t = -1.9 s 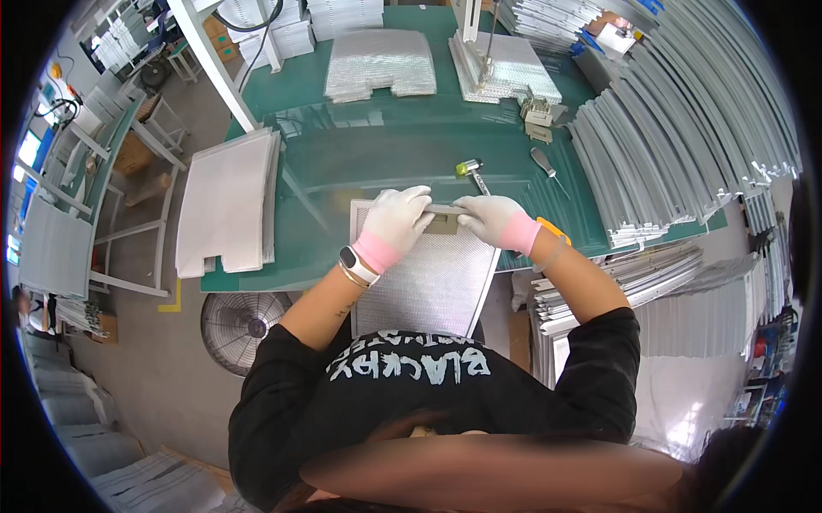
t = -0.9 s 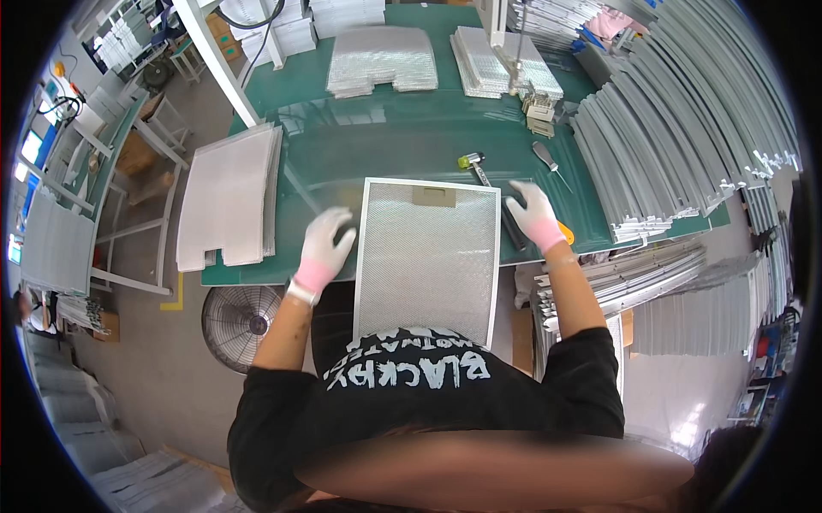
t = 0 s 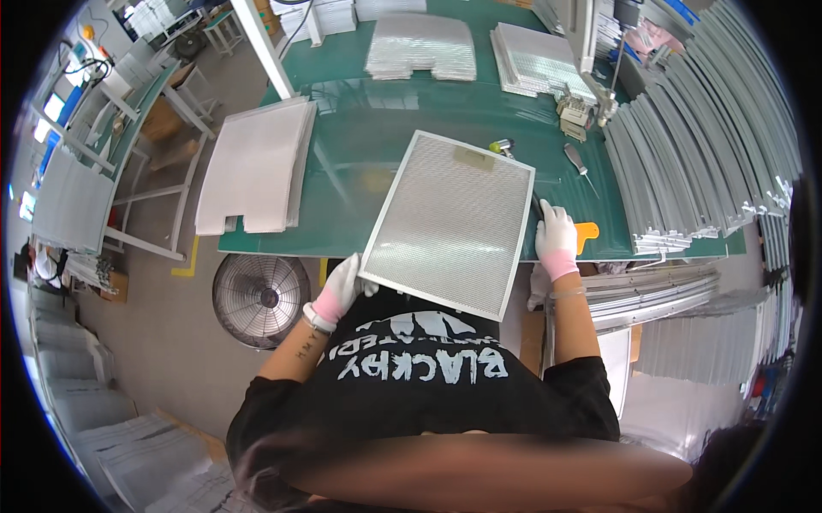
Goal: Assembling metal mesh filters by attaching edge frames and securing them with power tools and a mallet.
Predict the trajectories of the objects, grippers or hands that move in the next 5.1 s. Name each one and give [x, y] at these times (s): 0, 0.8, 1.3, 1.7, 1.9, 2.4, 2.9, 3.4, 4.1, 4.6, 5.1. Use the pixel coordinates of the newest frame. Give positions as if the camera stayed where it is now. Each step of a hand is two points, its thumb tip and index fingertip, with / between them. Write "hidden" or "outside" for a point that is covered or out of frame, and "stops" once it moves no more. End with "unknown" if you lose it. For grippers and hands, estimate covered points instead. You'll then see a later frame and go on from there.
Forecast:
framed metal mesh filter: [452, 222] [494, 252] [602, 381] [589, 377] [592, 377] [607, 350] stops
fine notched mesh sheet: [252, 167] [252, 167] [252, 167] [252, 167] [252, 167] [248, 168] [239, 169] [395, 162] [402, 160] [402, 160] hidden
coarse notched mesh sheet: [421, 45] [421, 45] [421, 45] [421, 45] [421, 45] [421, 45] [421, 45] [421, 45] [420, 38] [408, 32] [404, 144]
left hand: [355, 253]/[379, 264] [365, 246]/[375, 231] [285, 212]/[261, 191] [270, 230]/[259, 196] [265, 229]/[262, 199] [285, 214]/[249, 206] [208, 208]/[191, 198] [429, 189]/[410, 176] [396, 44]/[382, 36] [340, 46]/[337, 30] [363, 195]/[346, 158]
right hand: [543, 222]/[545, 200] [578, 255]/[586, 243] [609, 433]/[599, 434] [594, 428]/[589, 433] [609, 408]/[614, 412] [524, 248]/[530, 228] [486, 250]/[487, 231] [452, 192]/[455, 166] [444, 60]/[458, 48] [480, 51]/[499, 33] [450, 219]/[467, 182]

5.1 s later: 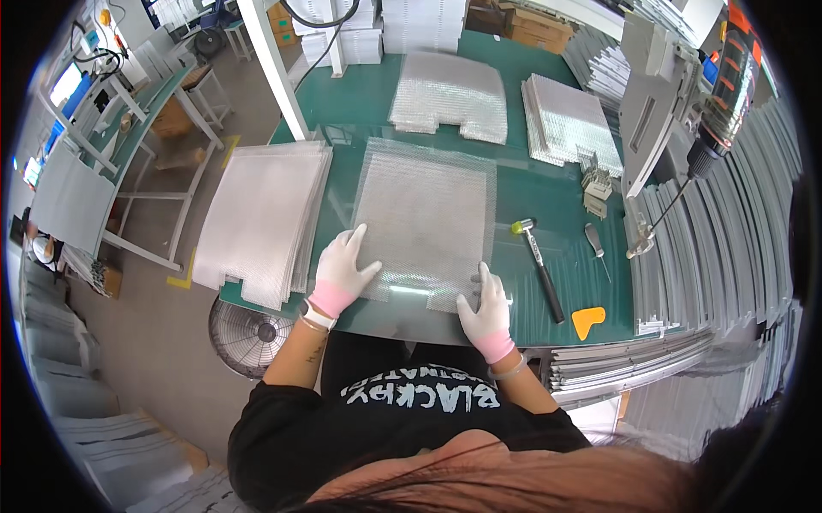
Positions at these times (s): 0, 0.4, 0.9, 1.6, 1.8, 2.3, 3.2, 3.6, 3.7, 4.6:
shiny notched mesh sheet: [573, 121] [573, 121] [573, 121] [551, 118] [546, 120] [558, 121] [433, 198] [431, 231] [429, 234] [438, 255]
left hand: [376, 265]/[362, 224] [375, 264]/[363, 226] [378, 266]/[366, 230] [364, 283]/[340, 240] [377, 289]/[357, 246] [388, 301]/[371, 258] [366, 252]/[362, 224] [392, 273]/[372, 236] [393, 274]/[374, 239] [398, 301]/[386, 266]
right hand: [462, 300]/[485, 264] [459, 298]/[481, 265] [462, 296]/[482, 266] [544, 117]/[564, 116] [551, 144]/[556, 144] [545, 132]/[557, 128] [503, 274]/[541, 229] [483, 274]/[511, 238] [479, 275]/[504, 242] [579, 200]/[589, 201]

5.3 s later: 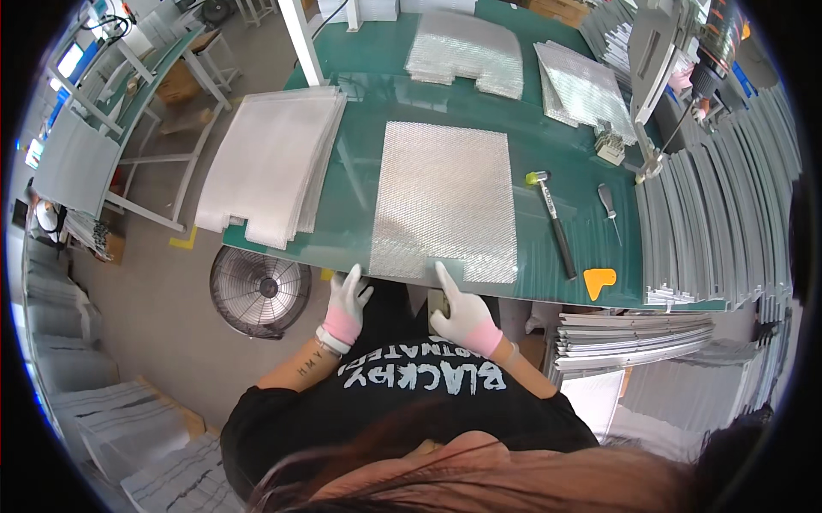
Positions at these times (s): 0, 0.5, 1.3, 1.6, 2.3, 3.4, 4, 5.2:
shiny notched mesh sheet: [446, 201] [439, 227] [442, 222] [442, 221] [441, 222] [445, 220] [456, 245] [463, 208]
small gray-green latch handle: [438, 304] [427, 334] [426, 319] [418, 318] [443, 306] [440, 302] [479, 319] [456, 268]
left hand: [355, 269]/[350, 261] [355, 290]/[366, 287] [392, 291]/[394, 279] [388, 289]/[392, 278] [413, 304]/[422, 293] [461, 275]/[468, 241] [474, 304]/[491, 280] [469, 289]/[469, 278]
right hand: [440, 315]/[443, 265] [428, 341]/[418, 302] [430, 320]/[432, 303] [422, 323]/[428, 300] [449, 306]/[443, 300] [449, 299]/[429, 304] [491, 297]/[484, 294] [420, 332]/[425, 324]

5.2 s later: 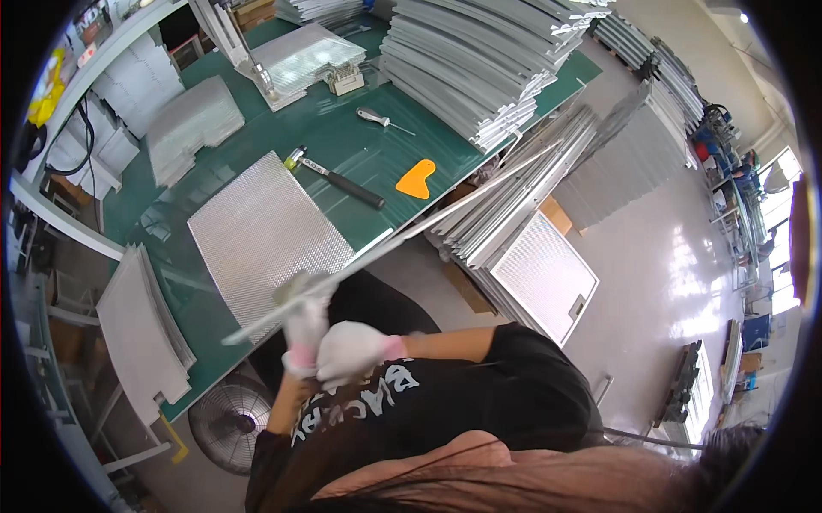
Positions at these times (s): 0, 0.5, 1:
long metal edge frame strip: [392, 244] [345, 337] [360, 362]
left hand: [320, 294]/[317, 286] [146, 430]/[148, 411] [167, 394]/[193, 379]
right hand: [323, 358]/[322, 349] [498, 206]/[493, 203] [511, 188]/[495, 189]

